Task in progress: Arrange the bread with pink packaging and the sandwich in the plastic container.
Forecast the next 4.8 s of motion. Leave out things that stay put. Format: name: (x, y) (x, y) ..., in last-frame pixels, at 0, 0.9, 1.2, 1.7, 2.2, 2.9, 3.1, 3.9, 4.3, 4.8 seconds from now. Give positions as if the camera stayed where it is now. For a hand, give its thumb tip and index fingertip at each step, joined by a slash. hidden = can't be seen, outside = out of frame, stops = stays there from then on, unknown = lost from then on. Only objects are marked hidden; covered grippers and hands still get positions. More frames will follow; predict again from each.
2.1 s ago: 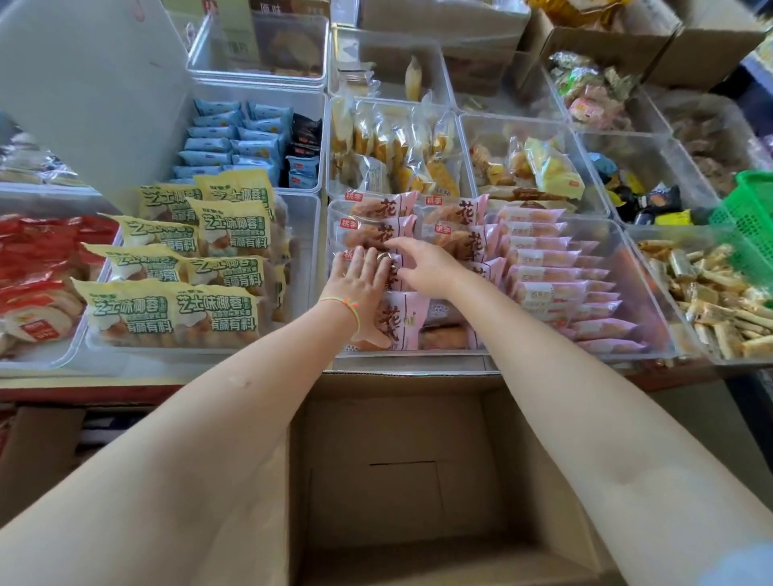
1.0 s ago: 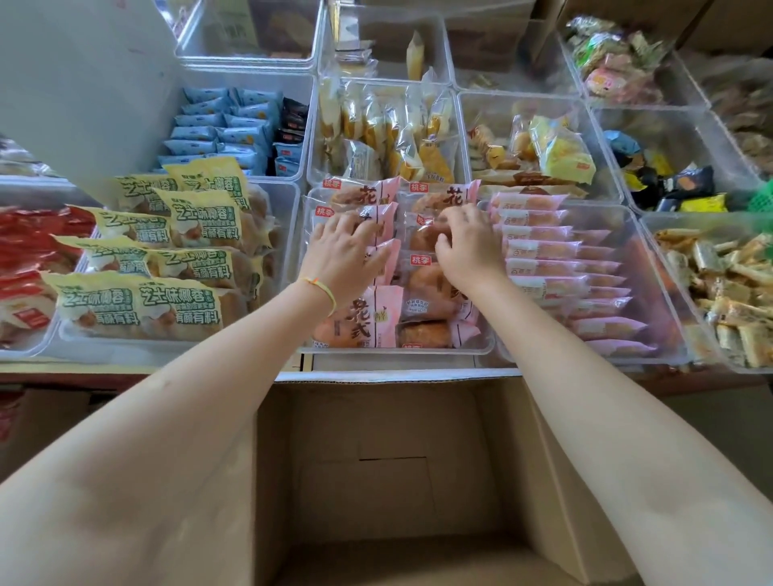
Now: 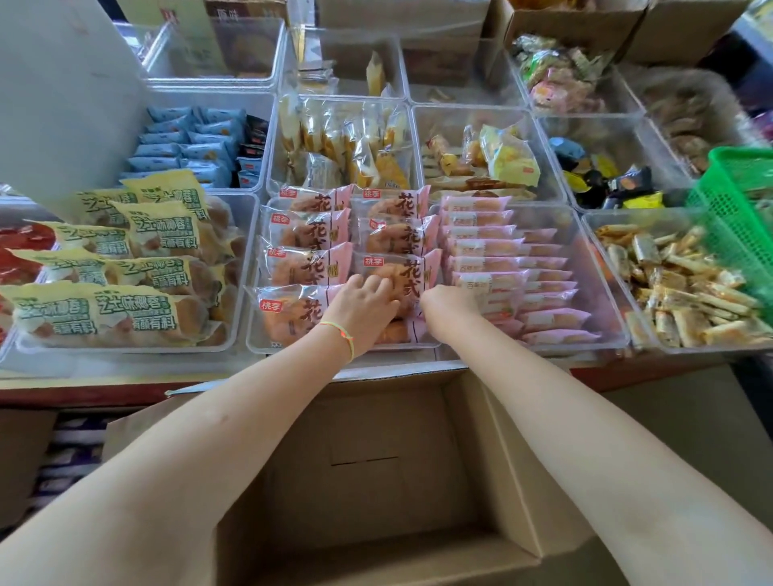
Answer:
bread in pink packaging: (300, 314) (300, 314) (300, 314) (300, 314) (305, 317) (273, 322) (279, 320) (303, 306) stops
sandwich bread in yellow packaging: (151, 317) (151, 317) (151, 317) (151, 317) (151, 317) (151, 317) (151, 317) (143, 314) (148, 313) (131, 314)
left hand: (379, 311)/(399, 296) (372, 308)/(409, 286) (370, 300)/(393, 267) (369, 298)/(387, 259) (299, 340)/(301, 248) (225, 298)/(245, 286) (226, 289)/(243, 290) (100, 317)/(80, 259) (86, 330)/(60, 265) (51, 242)/(69, 237)
right hand: (443, 322)/(433, 311) (436, 327)/(419, 310) (421, 283)/(428, 286) (406, 292)/(415, 262) (342, 285)/(335, 274) (352, 283)/(346, 279) (354, 282)/(350, 283) (129, 302)/(150, 271) (162, 292)/(156, 301) (126, 221)/(142, 220)

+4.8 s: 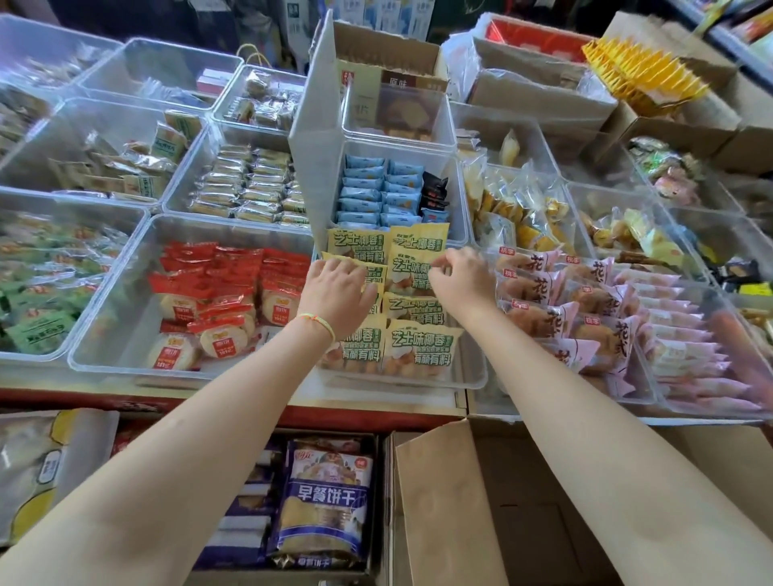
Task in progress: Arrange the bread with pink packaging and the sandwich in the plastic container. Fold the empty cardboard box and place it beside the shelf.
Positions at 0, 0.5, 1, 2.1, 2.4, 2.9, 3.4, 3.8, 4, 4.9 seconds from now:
open cardboard box with green label: (568, 514) (568, 514) (568, 514) (568, 514) (568, 514) (570, 509) (596, 539) outside outside outside
left hand: (373, 279)/(363, 273) (377, 265)/(368, 264) (379, 257)/(373, 237) (412, 270)/(411, 279) (486, 378)/(480, 386) outside outside outside outside outside
right hand: (437, 269)/(434, 267) (415, 273)/(411, 255) (418, 249)/(414, 234) (459, 268)/(444, 267) (566, 370)/(554, 391) outside outside outside outside outside

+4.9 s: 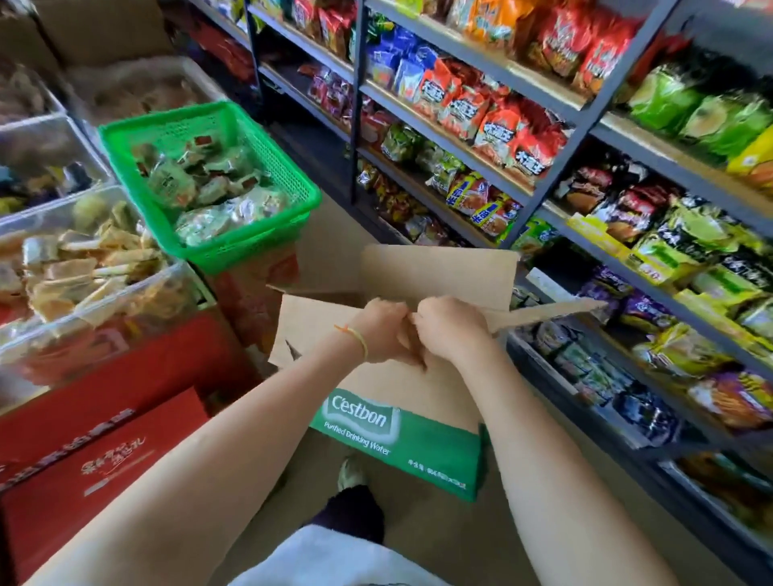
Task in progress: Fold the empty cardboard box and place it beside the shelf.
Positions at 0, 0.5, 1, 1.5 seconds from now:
open cardboard box with green label: (405, 369) (464, 244) (406, 191) (374, 186)
left hand: (426, 367)/(406, 331) (479, 206)/(461, 181) (428, 175)/(427, 186) (369, 181)/(347, 175)
right hand: (415, 310)/(423, 314) (512, 190)/(516, 189) (443, 163)/(440, 166) (403, 178)/(399, 185)

